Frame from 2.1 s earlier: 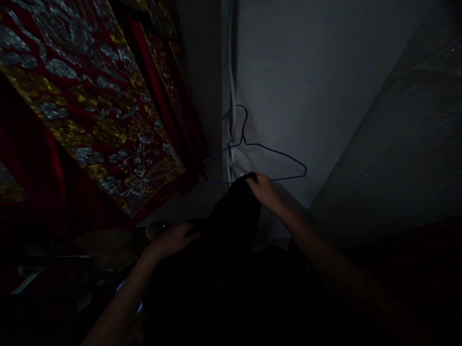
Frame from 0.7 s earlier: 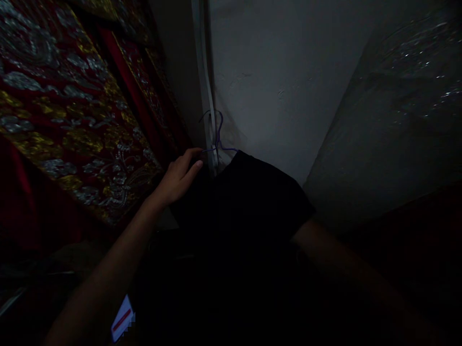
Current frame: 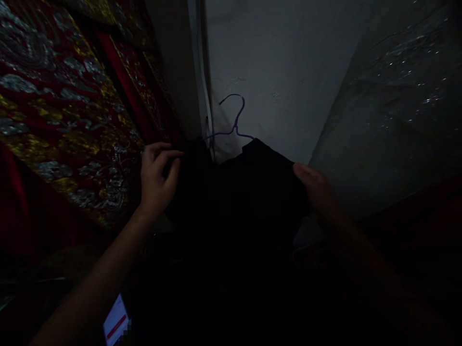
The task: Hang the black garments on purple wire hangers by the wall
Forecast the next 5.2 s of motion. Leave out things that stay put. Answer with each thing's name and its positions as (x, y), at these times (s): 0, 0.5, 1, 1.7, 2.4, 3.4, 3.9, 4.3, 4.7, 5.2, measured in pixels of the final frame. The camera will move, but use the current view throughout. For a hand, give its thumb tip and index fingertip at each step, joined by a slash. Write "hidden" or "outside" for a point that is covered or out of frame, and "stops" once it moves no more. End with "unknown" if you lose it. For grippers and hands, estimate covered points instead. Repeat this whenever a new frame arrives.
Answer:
black garment: (235, 219) (196, 265) (201, 224) (214, 224) (217, 221) (209, 221) (210, 223) (203, 229) (212, 240) (220, 281)
purple wire hanger: (235, 149) (181, 236) (194, 169) (211, 164) stops
left hand: (181, 158)/(184, 155) (188, 232)/(194, 234) (156, 173)/(158, 165) (215, 228)/(218, 220) (225, 239)/(215, 228) (232, 243)/(231, 241) (210, 183)/(215, 174) (144, 172)/(147, 171) (173, 221)/(173, 220) (216, 218)/(218, 213)
right hand: (291, 163)/(282, 170) (228, 231)/(223, 223) (254, 156)/(254, 163) (269, 161)/(264, 165) (223, 236)/(226, 240) (218, 171)/(221, 178) (218, 175)/(221, 181) (216, 207)/(217, 212) (227, 223)/(229, 231) (220, 230)/(220, 239)

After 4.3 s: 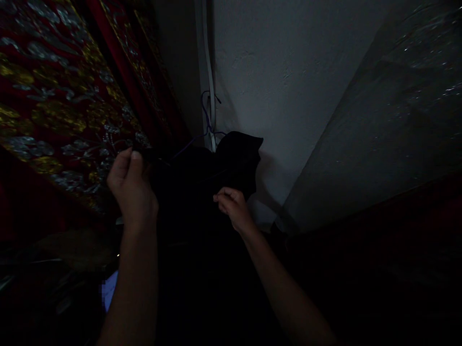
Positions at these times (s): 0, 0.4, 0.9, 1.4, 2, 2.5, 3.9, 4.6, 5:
black garment: (202, 216) (211, 227) (219, 266) (204, 252) (207, 242) (203, 236) (220, 215) (201, 247) (195, 256)
purple wire hanger: (211, 147) (211, 147) (211, 147) (211, 147) (211, 147) (211, 150) (208, 147) (190, 194) (193, 204)
left hand: (139, 155)/(141, 154) (171, 207)/(171, 207) (216, 206)/(218, 201) (195, 225)/(197, 225) (168, 193)/(162, 201) (159, 179)/(158, 187) (167, 151)/(173, 149) (188, 176)/(195, 178) (217, 183)/(234, 179)
right hand: (216, 195)/(217, 200) (226, 211)/(228, 218) (220, 218)/(220, 226) (236, 162)/(230, 161) (240, 165)/(246, 175) (237, 171)/(241, 180) unknown

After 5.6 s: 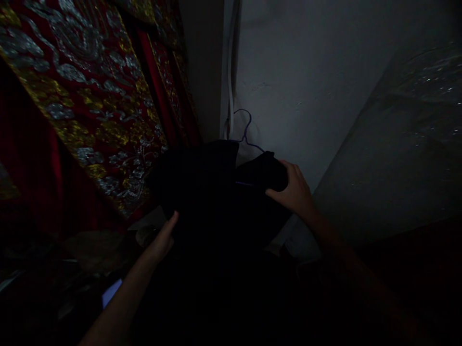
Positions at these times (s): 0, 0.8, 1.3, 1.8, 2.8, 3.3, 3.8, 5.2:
black garment: (220, 216) (209, 229) (212, 232) (215, 227) (227, 228) (224, 226) (214, 243) (229, 253)
left hand: (179, 209)/(185, 209) (194, 244)/(184, 235) (202, 252)/(193, 241) (202, 244)/(181, 231) (231, 206)/(232, 195) (203, 157)/(204, 156) (169, 217)/(170, 218) (187, 210)/(185, 215)
right hand: (268, 190)/(278, 162) (225, 222)/(229, 236) (235, 226)/(235, 238) (235, 229)/(236, 241) (244, 182)/(239, 193) (235, 204)/(232, 213) (240, 228)/(237, 242) (271, 186)/(273, 195)

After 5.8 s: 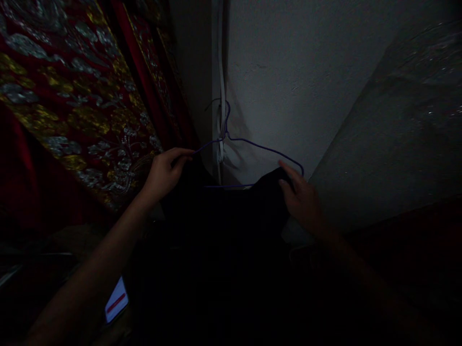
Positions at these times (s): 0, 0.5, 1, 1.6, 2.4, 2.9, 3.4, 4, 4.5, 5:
black garment: (227, 235) (236, 226) (222, 218) (216, 215) (216, 217) (233, 204) (214, 250) (200, 232) (220, 218) (218, 212)
purple wire hanger: (230, 157) (227, 157) (228, 153) (228, 153) (227, 155) (242, 139) (212, 186) (186, 178) (222, 156) (217, 152)
left hand: (189, 156)/(196, 152) (192, 153)/(195, 150) (174, 167)/(175, 165) (170, 165)/(175, 161) (168, 167)/(172, 163) (190, 142)/(191, 142) (219, 171)/(227, 177) (170, 162)/(168, 159) (216, 213)/(224, 199) (223, 235)/(216, 220)

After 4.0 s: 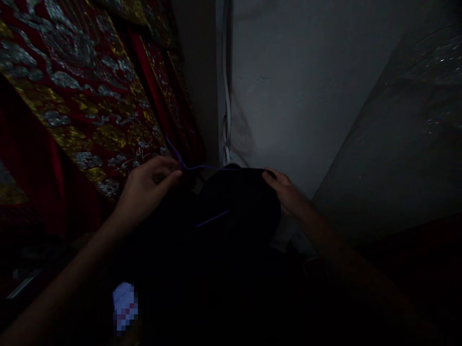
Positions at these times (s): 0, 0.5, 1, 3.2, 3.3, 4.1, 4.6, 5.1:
black garment: (209, 240) (228, 227) (226, 220) (216, 229) (219, 237) (237, 250) (221, 251) (217, 239)
purple wire hanger: (195, 187) (229, 165) stops
left hand: (180, 172)/(178, 169) (224, 221)/(232, 207) (232, 244)/(224, 229) (167, 218)/(166, 220) (178, 217)/(178, 217) (222, 247)/(224, 241) (188, 221)/(186, 224) (193, 171)/(201, 163)
right hand: (261, 174)/(256, 175) (294, 170)/(290, 170) (250, 222)/(249, 226) (225, 225)/(223, 236) (236, 221)/(234, 231) (242, 184)/(236, 179) (248, 183)/(258, 192) (251, 182)/(246, 179)

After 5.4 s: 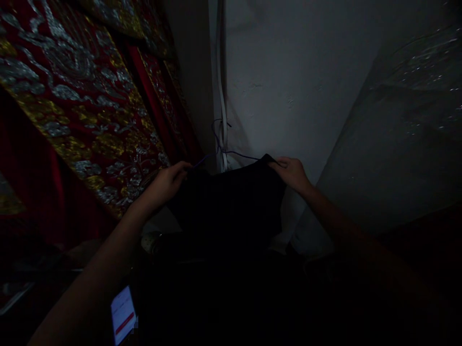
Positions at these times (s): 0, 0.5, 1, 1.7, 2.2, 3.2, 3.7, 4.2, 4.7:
black garment: (227, 231) (236, 228) (232, 224) (218, 254) (222, 224) (210, 229) (224, 226) (224, 226) (218, 227)
purple wire hanger: (221, 167) (222, 168) (222, 165) (206, 210) (248, 170) (228, 167) stops
left hand: (187, 174)/(195, 169) (191, 169)/(196, 162) (186, 169)/(190, 165) (231, 181)/(239, 195) (183, 198)/(193, 202) (203, 239)/(193, 229) (229, 257)/(228, 249) (229, 252)/(231, 251) (234, 249)/(236, 251)

